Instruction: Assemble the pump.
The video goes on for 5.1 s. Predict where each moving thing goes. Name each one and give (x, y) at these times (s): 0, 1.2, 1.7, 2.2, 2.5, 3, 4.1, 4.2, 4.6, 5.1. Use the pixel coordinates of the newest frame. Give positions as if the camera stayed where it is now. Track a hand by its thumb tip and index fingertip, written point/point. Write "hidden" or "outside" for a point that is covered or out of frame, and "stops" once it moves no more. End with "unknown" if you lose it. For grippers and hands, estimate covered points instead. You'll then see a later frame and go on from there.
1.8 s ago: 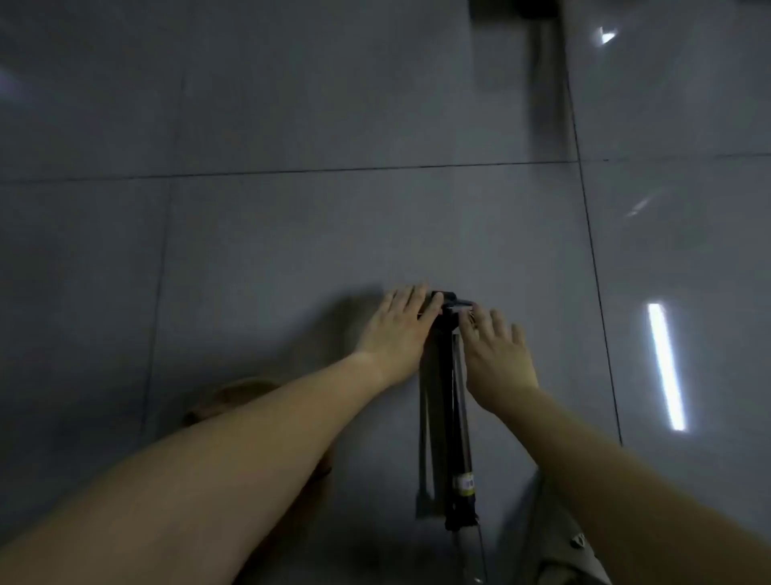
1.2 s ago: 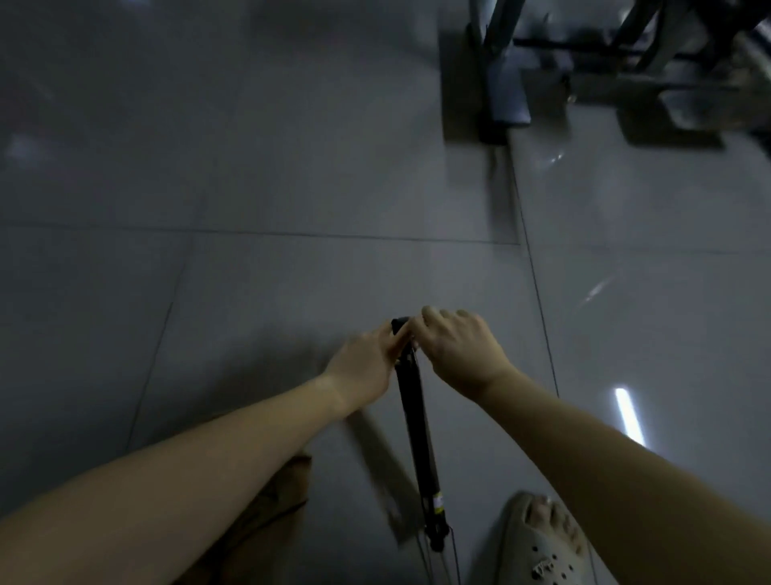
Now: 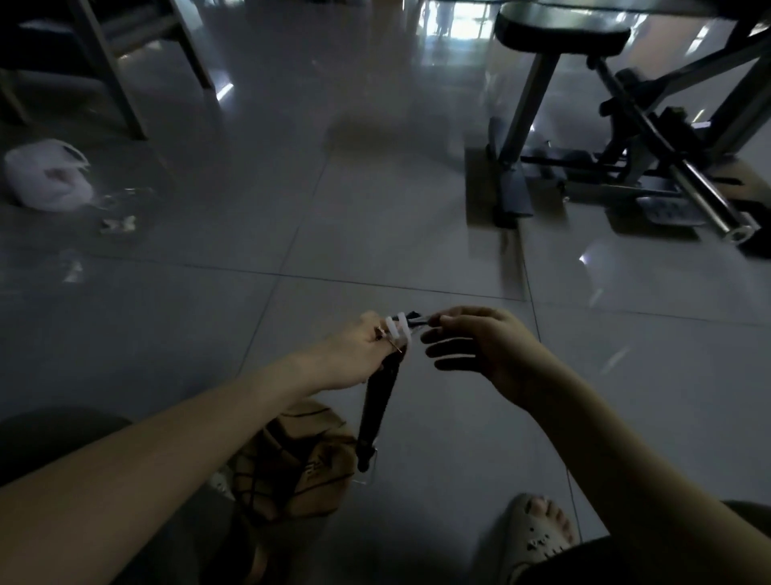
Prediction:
black hand air pump: (379, 392) (412, 393) (439, 371) (543, 386) (540, 416) (567, 341) (598, 321) (604, 326) (592, 315) (576, 310)
left hand: (410, 328)/(392, 353) (419, 324)/(437, 345) (453, 298)/(464, 327) (551, 297)/(563, 316) (546, 299)/(554, 318) (591, 279)/(588, 298) (607, 283)/(632, 286) (604, 277)/(628, 281) (618, 269)/(616, 276) (595, 293)/(597, 294)
right hand: (444, 322)/(428, 326) (431, 328)/(425, 320) (451, 327)/(444, 315) (553, 311)/(548, 307) (536, 327)/(539, 323) (598, 293)/(599, 305) (605, 298)/(626, 281) (616, 294)/(634, 270) (607, 294)/(604, 259) (638, 287)/(618, 296)

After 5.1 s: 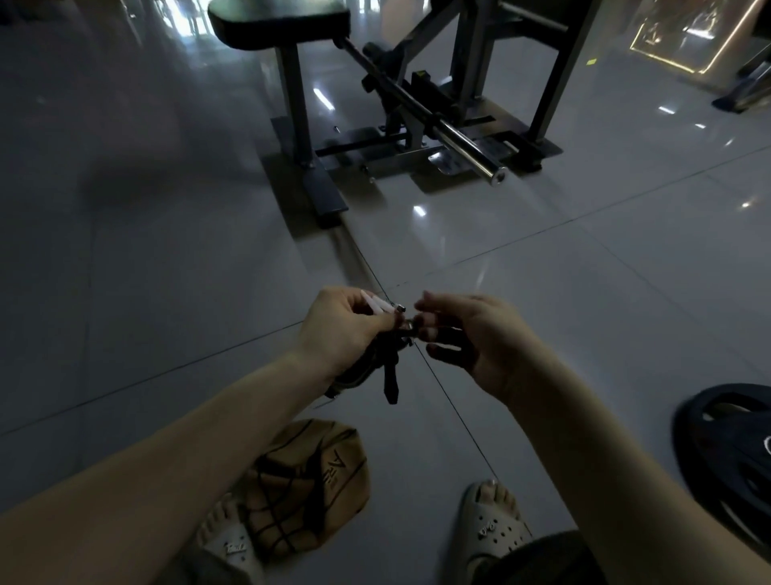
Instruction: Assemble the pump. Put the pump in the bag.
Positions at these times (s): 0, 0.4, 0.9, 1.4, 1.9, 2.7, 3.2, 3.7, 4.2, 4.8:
black hand air pump: (376, 356) (384, 365) (388, 364) (380, 359) (406, 361) (404, 380) (418, 403) (420, 417) (429, 410) (429, 410)
metal inflation needle: hidden hidden hidden (419, 317) hidden hidden hidden (449, 363) hidden hidden
left hand: (394, 317)/(395, 318) (400, 315)/(403, 318) (399, 312)/(399, 318) (382, 301)/(382, 311) (419, 305)/(422, 306) (398, 297)/(399, 300) (377, 316)/(375, 318) (382, 357)/(381, 359) (325, 461)/(312, 439) (289, 438)/(281, 436)
right hand: (424, 298)/(414, 310) (412, 313)/(407, 325) (420, 314)/(405, 333) (427, 316)/(431, 329) (409, 330)/(402, 340) (426, 339)/(426, 350) (472, 355)/(467, 362) (452, 366)/(457, 371) (365, 439)/(363, 437) (363, 447)/(361, 452)

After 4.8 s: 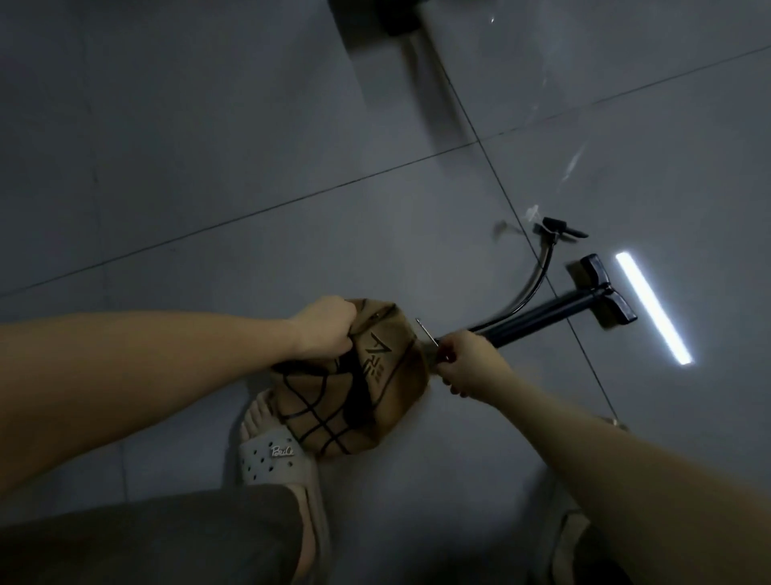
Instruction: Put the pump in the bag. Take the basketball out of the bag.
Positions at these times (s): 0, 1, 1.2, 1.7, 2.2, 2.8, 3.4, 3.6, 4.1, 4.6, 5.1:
deflated brown basketball: (352, 380) (321, 385) (316, 386) (291, 373) (319, 396) (495, 557) (508, 405) (483, 383) (492, 389) (545, 352) (597, 253)
left hand: (343, 338)/(333, 336) (327, 312)/(329, 316) (337, 315)/(329, 315) (325, 318)/(345, 310) (353, 337)/(385, 314) outside (609, 335)/(687, 303) (651, 232)/(707, 203) (516, 182)/(482, 179) (553, 130)/(470, 154) (731, 106)/outside
right hand: (442, 362)/(439, 368) (366, 326)/(363, 325) (374, 324)/(360, 326) (390, 337)/(373, 335) (435, 309)/(432, 312) (745, 382)/(670, 433) (729, 329)/(647, 336) (692, 276)/(636, 302) unknown

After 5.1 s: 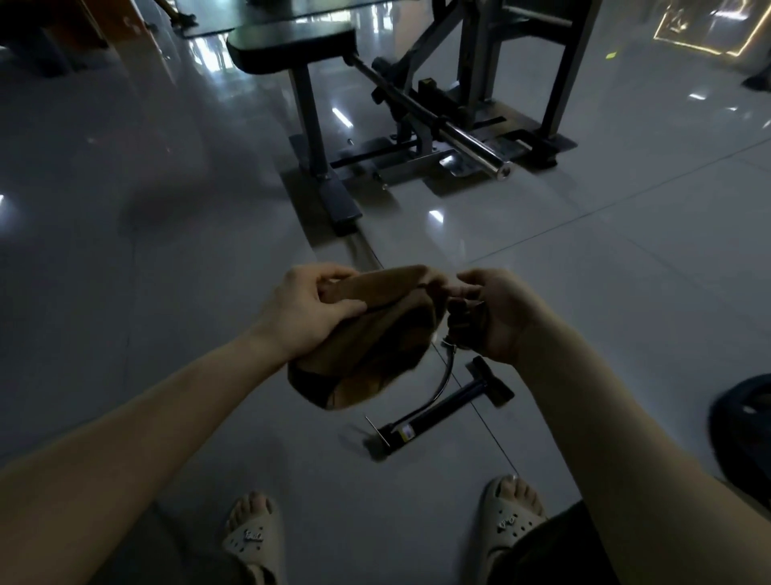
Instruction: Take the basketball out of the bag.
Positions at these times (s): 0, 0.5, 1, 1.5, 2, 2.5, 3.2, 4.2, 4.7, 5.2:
deflated brown basketball: (365, 338) (358, 356) (345, 341) (360, 357) (368, 347) (398, 303) (387, 346) (362, 321) (344, 319) (376, 359)
left hand: (366, 302)/(364, 278) (348, 305)/(349, 295) (339, 299)/(343, 285) (329, 297)/(331, 287) (363, 272)/(374, 275) (368, 342)/(368, 304) (330, 270)/(329, 309) (341, 292)/(340, 305) (292, 275)/(298, 277) (328, 292)/(310, 314)
right hand: (457, 285)/(450, 292) (433, 288)/(434, 283) (438, 273)/(423, 292) (373, 290)/(392, 340) (415, 285)/(415, 302) (462, 284)/(465, 285) (469, 268)/(481, 293) (443, 293)/(425, 308) (364, 324)/(379, 335) (418, 266)/(402, 287)

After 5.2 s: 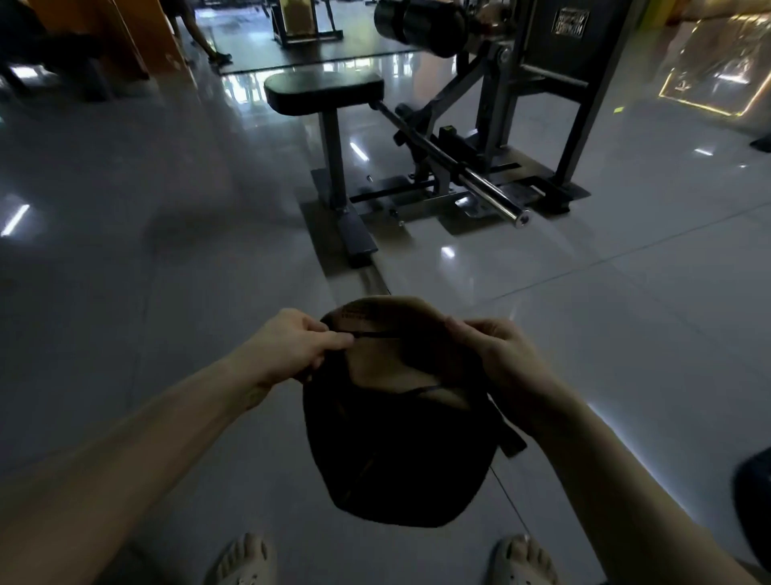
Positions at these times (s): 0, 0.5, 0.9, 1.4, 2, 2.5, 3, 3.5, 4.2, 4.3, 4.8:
deflated brown basketball: (400, 410) (413, 395) (391, 398) (395, 437) (379, 442) (358, 396) (356, 415) (357, 419) (355, 412) (357, 416) (365, 416)
left hand: (354, 337)/(337, 358) (359, 330)/(351, 313) (389, 355)/(350, 270) (357, 354)/(355, 335) (387, 378)/(363, 366) (396, 359)/(380, 297) (397, 374)/(383, 320) (395, 378)/(377, 321) (381, 374)/(365, 315) (386, 375)/(367, 316) (390, 379)/(377, 319)
right hand: (448, 318)/(429, 336) (474, 309)/(458, 326) (464, 319)/(446, 335) (448, 333)/(441, 350) (486, 314)/(456, 324) (413, 347)/(404, 343) (415, 342)/(400, 355) (415, 349)/(406, 346) (411, 341)/(399, 341) (407, 339)/(398, 341) (413, 335)/(405, 339)

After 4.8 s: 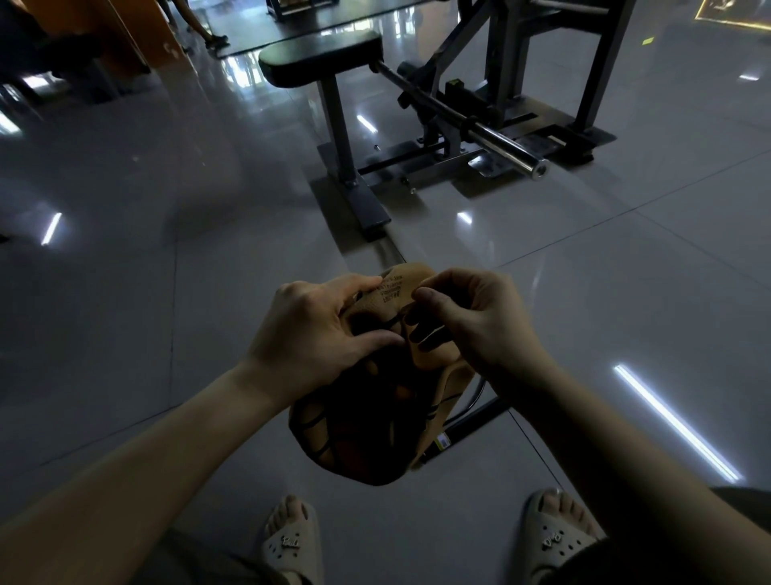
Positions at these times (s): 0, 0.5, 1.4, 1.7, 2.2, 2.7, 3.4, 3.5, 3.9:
deflated brown basketball: (379, 376) (377, 383) (357, 403) (364, 396) (371, 385) (378, 381) (390, 362) (393, 351) (403, 343)
metal inflation needle: (407, 305) (400, 311) (400, 353) (394, 367) (403, 347) (409, 343) (417, 336) (419, 323) (409, 295)
left hand: (401, 339)/(384, 280) (403, 331)/(385, 278) (392, 368)/(378, 346) (392, 367)/(374, 348) (394, 361)/(378, 340) (387, 359)/(408, 297) (387, 347)/(397, 296) (391, 341)/(396, 291) (393, 330)/(390, 245)
right hand: (422, 293)/(414, 298) (414, 306)/(408, 310) (410, 346)/(414, 376) (402, 362)/(399, 385) (408, 347)/(409, 368) (402, 341)/(408, 372) (395, 363)/(399, 344) (404, 355)/(406, 349) (408, 342)/(408, 327)

